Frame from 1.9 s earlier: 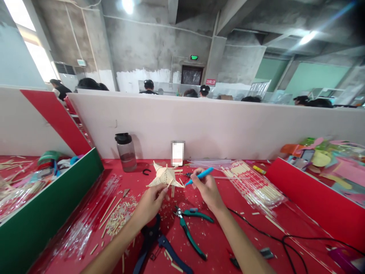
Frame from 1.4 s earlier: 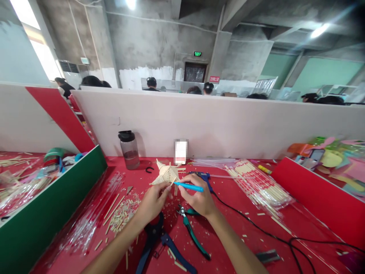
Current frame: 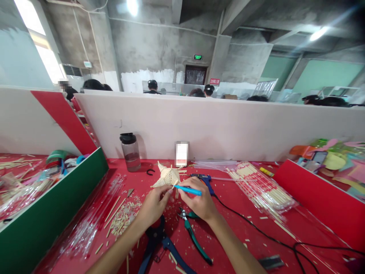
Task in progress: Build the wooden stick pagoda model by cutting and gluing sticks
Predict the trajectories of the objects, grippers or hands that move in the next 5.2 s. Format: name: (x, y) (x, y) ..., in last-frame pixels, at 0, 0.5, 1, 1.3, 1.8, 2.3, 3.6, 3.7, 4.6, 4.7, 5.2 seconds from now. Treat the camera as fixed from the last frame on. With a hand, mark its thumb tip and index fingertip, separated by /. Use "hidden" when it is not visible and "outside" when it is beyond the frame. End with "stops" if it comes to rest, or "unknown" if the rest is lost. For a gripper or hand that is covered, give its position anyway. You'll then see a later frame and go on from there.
light blue marker pen: (189, 190) (190, 190) (190, 190) (190, 190) (215, 188) (204, 204) (203, 205) (204, 205) (188, 161) (186, 161) (191, 160)
right hand: (192, 186)/(190, 186) (192, 186)/(190, 186) (192, 186)/(191, 186) (193, 186)/(191, 186) (218, 181)/(212, 178) (211, 203)/(206, 196) (212, 205)/(207, 201) (211, 205)/(207, 200) (201, 165)/(194, 158) (200, 164)/(193, 157) (204, 164)/(197, 153)

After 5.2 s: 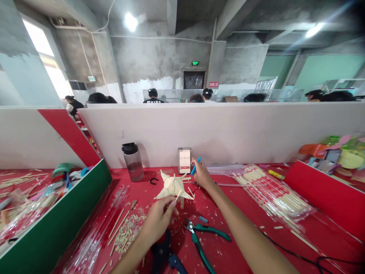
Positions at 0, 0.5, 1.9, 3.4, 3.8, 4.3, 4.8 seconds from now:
light blue marker pen: (195, 167) (216, 226) (226, 253) hidden hidden hidden hidden
short wooden stick: (178, 196) (176, 196) (167, 198) (168, 223) (170, 227) stops
left hand: (189, 197)/(192, 201) (188, 196)/(190, 202) (184, 198)/(185, 203) (192, 227)/(188, 235) (195, 230)/(190, 238) (196, 231)/(192, 245) (198, 234)/(194, 247)
right hand: (208, 170)/(201, 160) (217, 207)/(215, 204) (215, 215)/(212, 211) (213, 218)/(206, 220) (205, 226)/(205, 226) (204, 236)/(199, 229) (201, 238)/(199, 235)

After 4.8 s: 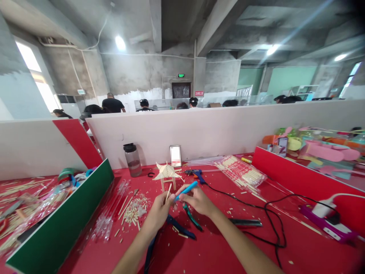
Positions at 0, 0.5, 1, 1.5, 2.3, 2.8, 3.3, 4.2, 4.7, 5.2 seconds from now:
light blue marker pen: (186, 190) (198, 187) (200, 190) stops
green-handled side cutters: (189, 212) (189, 212) (187, 205) (189, 196) (178, 197) (181, 197) (184, 196) (183, 200) (186, 201) (188, 200)
left hand: (188, 191)/(187, 203) (184, 190)/(187, 192) (184, 191)/(183, 192) (180, 187)/(179, 187) (184, 192)/(182, 195) (187, 191)/(187, 194) (180, 188)/(179, 181) (183, 193)/(184, 185) (184, 195)/(186, 187) (183, 195)/(186, 188)
right hand: (190, 192)/(189, 194) (210, 186)/(209, 183) (199, 209)/(201, 195) (199, 189)/(195, 190) (189, 188)/(189, 191) (187, 201)/(185, 191) (196, 200)/(189, 190) (196, 204)/(188, 191) (200, 206)/(190, 194) (200, 205)/(191, 190)

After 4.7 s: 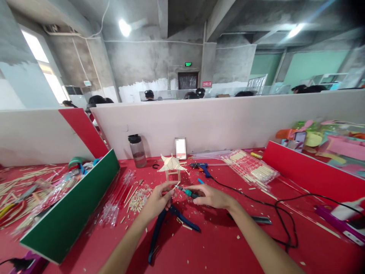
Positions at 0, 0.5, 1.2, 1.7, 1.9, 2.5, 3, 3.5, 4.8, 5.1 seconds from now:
right hand: (204, 199)/(194, 186) (205, 198)/(195, 183) (205, 194)/(195, 175) (203, 195)/(195, 175) (204, 194)/(195, 176) (203, 194)/(195, 175) (202, 195)/(194, 176) (199, 195)/(193, 179) (198, 194)/(193, 180) (196, 192)/(195, 186)

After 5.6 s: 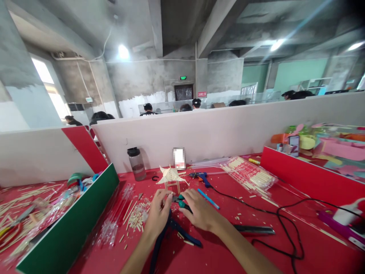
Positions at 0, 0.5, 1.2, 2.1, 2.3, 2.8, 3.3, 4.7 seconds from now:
green-handled side cutters: (182, 202) (179, 203) (178, 206) (178, 205) (178, 204) (178, 203) (179, 203) (197, 217)
short wooden stick: (172, 198) hidden hidden hidden hidden hidden hidden (178, 204)
left hand: (183, 191)/(186, 193) (181, 190)/(185, 193) (180, 191)/(183, 193) (179, 192)/(183, 194) (179, 191)/(182, 194) (178, 190)/(181, 193) (178, 189)/(180, 192) (190, 201)/(190, 202)
right hand: (192, 205)/(190, 196) (188, 204)/(189, 198) (187, 205)/(190, 203) (187, 205)/(190, 202) (187, 204)/(187, 200) (186, 203)/(188, 196) (186, 203)/(194, 200) (190, 196)/(191, 198)

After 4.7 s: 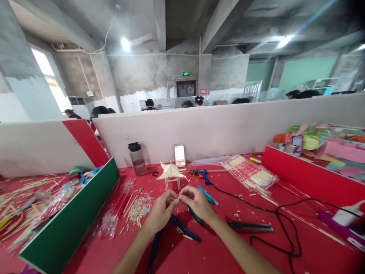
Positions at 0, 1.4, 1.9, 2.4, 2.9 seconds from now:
left hand: (190, 196)/(190, 198) (187, 197)/(191, 195) (188, 196)/(189, 193) (189, 196)/(192, 188) (186, 194)/(190, 192)

